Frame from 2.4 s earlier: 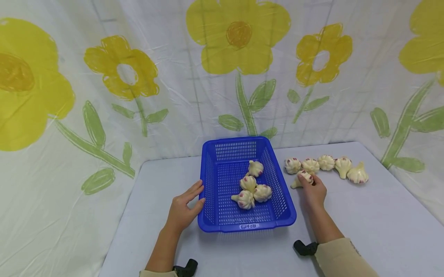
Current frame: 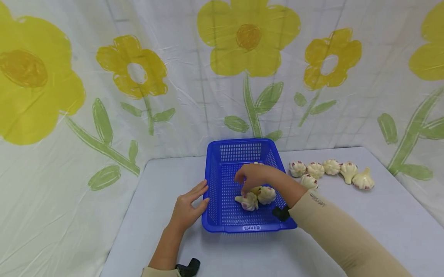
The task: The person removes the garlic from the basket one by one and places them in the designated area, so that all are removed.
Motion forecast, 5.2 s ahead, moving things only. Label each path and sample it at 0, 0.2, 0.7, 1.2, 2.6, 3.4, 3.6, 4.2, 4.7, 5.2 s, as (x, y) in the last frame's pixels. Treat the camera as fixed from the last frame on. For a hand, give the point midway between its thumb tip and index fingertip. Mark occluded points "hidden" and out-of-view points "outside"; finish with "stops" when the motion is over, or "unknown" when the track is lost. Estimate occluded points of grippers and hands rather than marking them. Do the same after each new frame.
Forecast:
white garlic bulb with purple marks: (248, 202) (248, 202) (248, 203) (248, 206) (243, 207) (240, 180) (241, 172) (255, 154) (290, 150) (319, 168)
right hand: (235, 190) (236, 194) (237, 202) (239, 209) (238, 207) (236, 178) (238, 170) (253, 152) (291, 147) (321, 165)

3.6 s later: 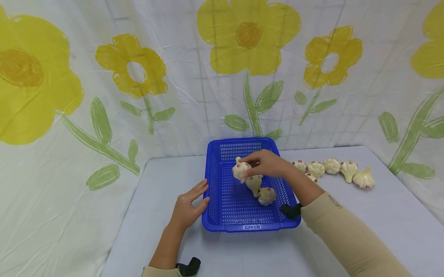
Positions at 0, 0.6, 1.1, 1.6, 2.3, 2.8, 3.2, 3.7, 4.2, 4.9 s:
white garlic bulb with purple marks: (241, 171) (255, 154) (291, 148) (320, 167) (334, 177) (332, 183) (331, 185) (329, 183) stops
right hand: (238, 169) (253, 151) (291, 146) (322, 164) (335, 176) (332, 181) (331, 182) (330, 179) stops

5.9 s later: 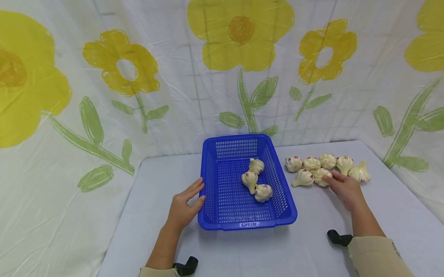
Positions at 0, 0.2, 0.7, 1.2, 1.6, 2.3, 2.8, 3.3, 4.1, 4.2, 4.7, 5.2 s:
white garlic bulb with purple marks: (250, 180) (250, 180) (250, 180) (250, 180) (250, 180) (250, 180) (250, 180) (247, 178) (245, 178) (245, 178) (242, 176) (238, 170)
right hand: (324, 174) (325, 174) (328, 161) (305, 137) (272, 134) (240, 160) (241, 169) (242, 171) (240, 177) (240, 178) (240, 176) (235, 168)

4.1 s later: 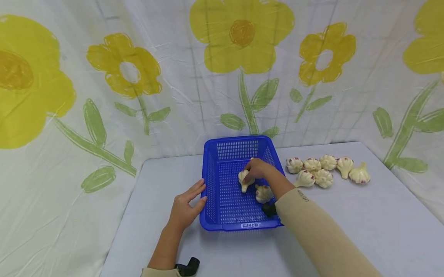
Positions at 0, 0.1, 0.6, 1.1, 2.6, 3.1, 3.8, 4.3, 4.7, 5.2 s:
white garlic bulb with purple marks: (246, 178) (246, 179) (244, 177) (239, 170) (252, 154) (290, 151) (331, 161) (346, 169) (345, 177) (339, 181)
right hand: (241, 178) (241, 179) (241, 177) (236, 169) (249, 152) (288, 149) (328, 158) (344, 167) (344, 174) (339, 177)

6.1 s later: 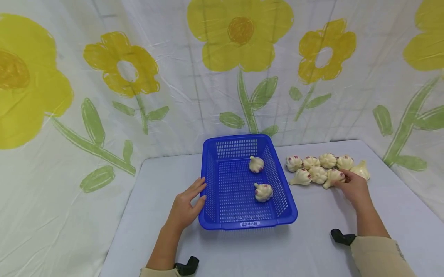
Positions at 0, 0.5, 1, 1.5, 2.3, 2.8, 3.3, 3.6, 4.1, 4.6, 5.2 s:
right hand: (335, 176) (336, 177) (336, 176) (335, 176) (336, 175) (340, 173) (325, 161) (299, 161) (265, 177) (257, 186) (257, 192)

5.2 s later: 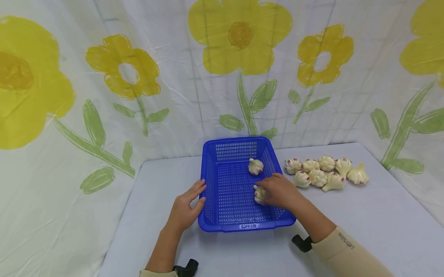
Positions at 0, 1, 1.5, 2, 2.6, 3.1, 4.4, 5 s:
white garlic bulb with purple marks: (262, 195) (262, 195) (261, 191) (259, 185) (264, 175) (302, 161) (360, 182) (355, 182)
right hand: (256, 194) (256, 196) (255, 191) (255, 185) (261, 176) (300, 161) (359, 181) (352, 181)

